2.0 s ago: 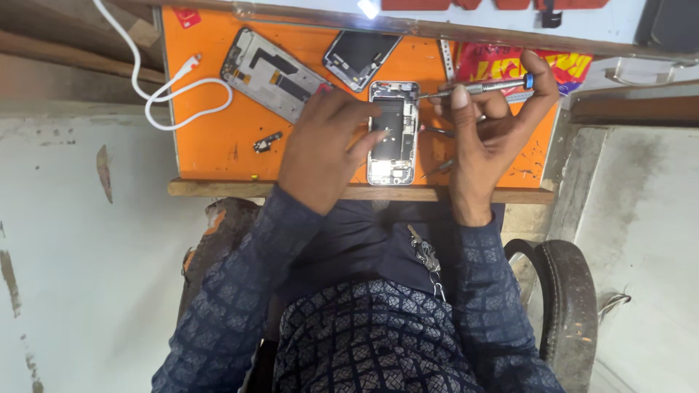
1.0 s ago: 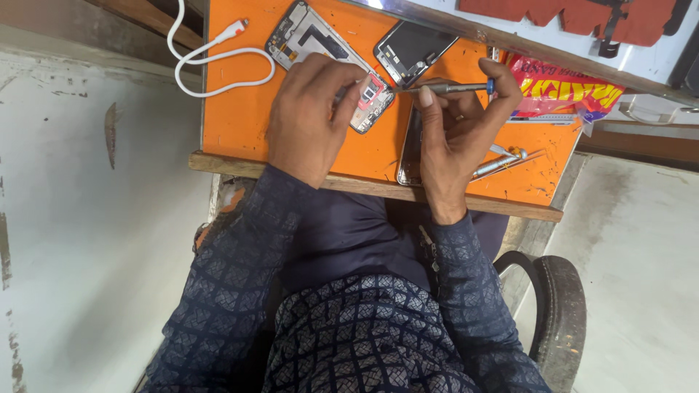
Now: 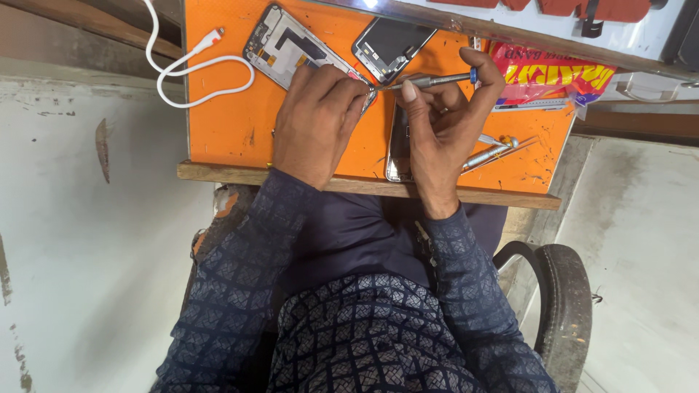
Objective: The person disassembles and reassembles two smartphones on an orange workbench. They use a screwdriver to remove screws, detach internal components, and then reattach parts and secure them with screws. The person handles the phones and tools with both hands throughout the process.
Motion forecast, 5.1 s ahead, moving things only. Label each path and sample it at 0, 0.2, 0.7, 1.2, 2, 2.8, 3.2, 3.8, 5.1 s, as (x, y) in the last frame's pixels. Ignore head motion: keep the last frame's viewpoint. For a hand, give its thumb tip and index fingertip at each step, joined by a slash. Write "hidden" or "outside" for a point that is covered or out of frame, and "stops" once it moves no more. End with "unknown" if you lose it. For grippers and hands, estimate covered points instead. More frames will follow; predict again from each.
silver precision screwdriver with blue cap: (434, 81) (436, 81) (435, 81) (435, 79) (432, 82) (471, 85) (519, 106) (494, 100) (478, 101)
left hand: (364, 100)/(362, 92) (361, 100)/(359, 92) (364, 101)/(363, 87) (364, 99)/(364, 85) (365, 99)/(364, 86) (372, 102)/(371, 84) (421, 143)/(423, 114) (432, 146)/(432, 110) (430, 147)/(431, 110)
right hand: (407, 88)/(464, 59) (410, 87)/(466, 59) (407, 85)/(461, 58) (409, 87)/(461, 61) (404, 92)/(459, 63) (444, 90)/(513, 62) (503, 109)/(574, 84) (478, 105)/(534, 82) (475, 103)/(493, 75)

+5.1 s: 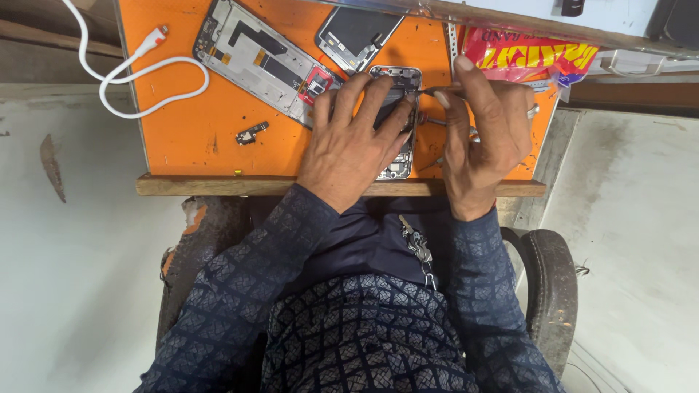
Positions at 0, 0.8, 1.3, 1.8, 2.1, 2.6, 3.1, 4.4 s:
silver precision screwdriver with blue cap: (450, 92) (448, 90) (444, 80) (400, 84) (398, 84) (406, 83) stops
left hand: (404, 140)/(403, 100) (405, 138)/(404, 98) (314, 72)/(309, 40) (299, 47)/(293, 32) (309, 52)/(303, 48) (323, 103)/(327, 83) (328, 106)/(334, 88) (341, 104)/(335, 92)
right hand: (447, 92)/(464, 63) (453, 85)/(459, 61) (425, 86)/(471, 60) (385, 87)/(421, 60) (386, 89)/(421, 63) (391, 89)/(434, 61) (391, 90)/(433, 62) (395, 91)/(438, 65)

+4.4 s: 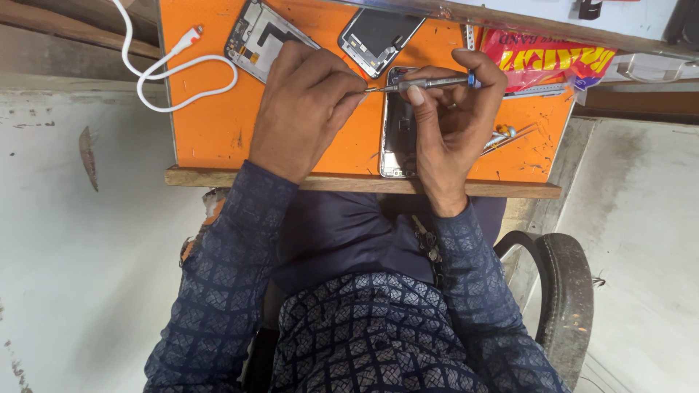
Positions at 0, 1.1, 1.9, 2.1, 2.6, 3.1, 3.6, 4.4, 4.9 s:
silver precision screwdriver with blue cap: (428, 83) (494, 89) (471, 89) (469, 88) (475, 87) (485, 97) (487, 98) (494, 94) (476, 88)
left hand: (362, 100)/(357, 88) (426, 149)/(425, 101) (425, 150)/(421, 102) (423, 150)/(423, 101) (425, 150)/(422, 104) (412, 120)/(412, 100) (411, 121)/(414, 107) (422, 137)/(419, 103) (423, 148)/(422, 108)
right hand: (413, 89)/(456, 65) (484, 92)/(540, 70) (461, 85)/(503, 57) (460, 89)/(500, 57) (468, 92)/(514, 63) (471, 94)/(535, 65) (474, 98)/(542, 62) (482, 98)/(544, 66) (463, 83)/(506, 42)

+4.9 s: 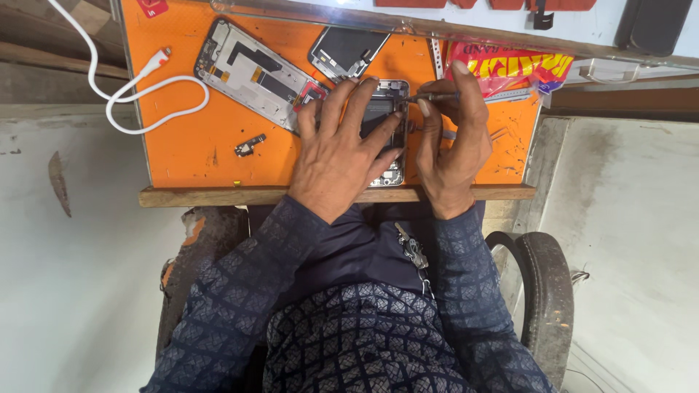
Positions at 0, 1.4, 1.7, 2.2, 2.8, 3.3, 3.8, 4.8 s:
silver precision screwdriver with blue cap: (439, 97) (432, 91) (425, 98) (424, 97) (497, 89) (414, 148) (403, 148) (410, 145)
left hand: (396, 155)/(393, 117) (395, 153)/(393, 116) (395, 152)/(394, 115) (394, 152)/(396, 115) (386, 145)/(380, 111) (358, 121)/(351, 116) (370, 133)/(357, 138) (372, 140)/(359, 145)
right hand: (428, 92)/(462, 53) (430, 93)/(435, 67) (428, 93)/(431, 66) (430, 96)/(429, 70) (514, 75)/(542, 42) (399, 148)/(395, 128) (400, 150)/(386, 125) (388, 148)/(389, 126)

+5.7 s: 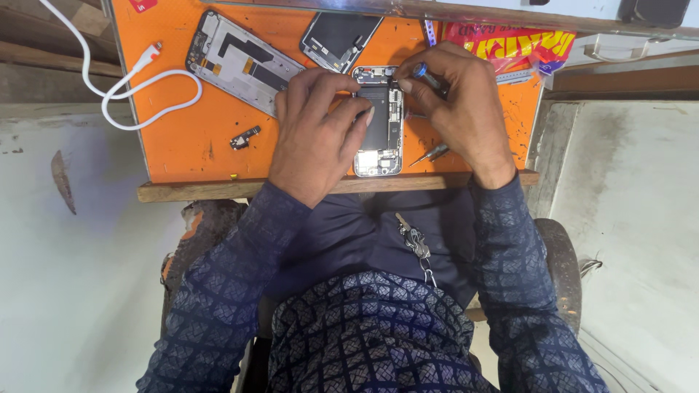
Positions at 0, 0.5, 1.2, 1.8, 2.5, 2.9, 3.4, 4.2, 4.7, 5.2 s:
silver precision screwdriver with blue cap: (429, 79) (426, 76) (422, 75) (421, 76) (429, 94) (455, 92) (418, 121) (417, 123) (491, 115) (453, 111)
left hand: (366, 122)/(363, 109) (366, 122)/(362, 109) (366, 123)/(363, 108) (369, 123)/(367, 104) (384, 126)/(383, 84) (384, 126)/(385, 87) (381, 124)/(389, 83) (382, 123)/(389, 81) (383, 122)/(394, 93) (382, 125)/(393, 90)
right hand: (409, 85)/(404, 71) (405, 79)/(407, 66) (398, 83)/(399, 64) (401, 82)/(399, 65) (406, 92)/(406, 73) (436, 76)/(432, 68) (419, 123)/(408, 92) (416, 121)/(409, 88) (519, 106)/(495, 93) (431, 111)/(446, 99)

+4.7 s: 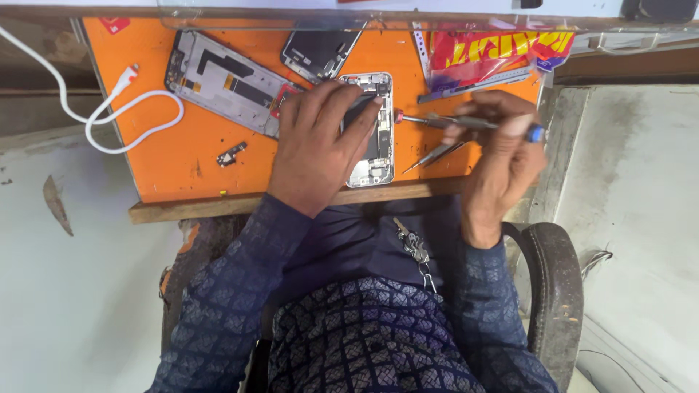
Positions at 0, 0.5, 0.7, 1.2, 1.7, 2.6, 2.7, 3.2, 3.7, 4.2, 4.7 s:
silver precision screwdriver with blue cap: (481, 124) (443, 117) (438, 116) (438, 115) (437, 115) (439, 114) (439, 114) (439, 113) (440, 112) stops
right hand: (510, 116)/(486, 99) (419, 118)/(435, 104) (416, 117)/(432, 101) (418, 114)/(430, 102) (416, 114)/(430, 102) (415, 113)/(431, 101) (415, 112)/(430, 101) (416, 113)/(429, 101) (415, 112)/(430, 100) stops

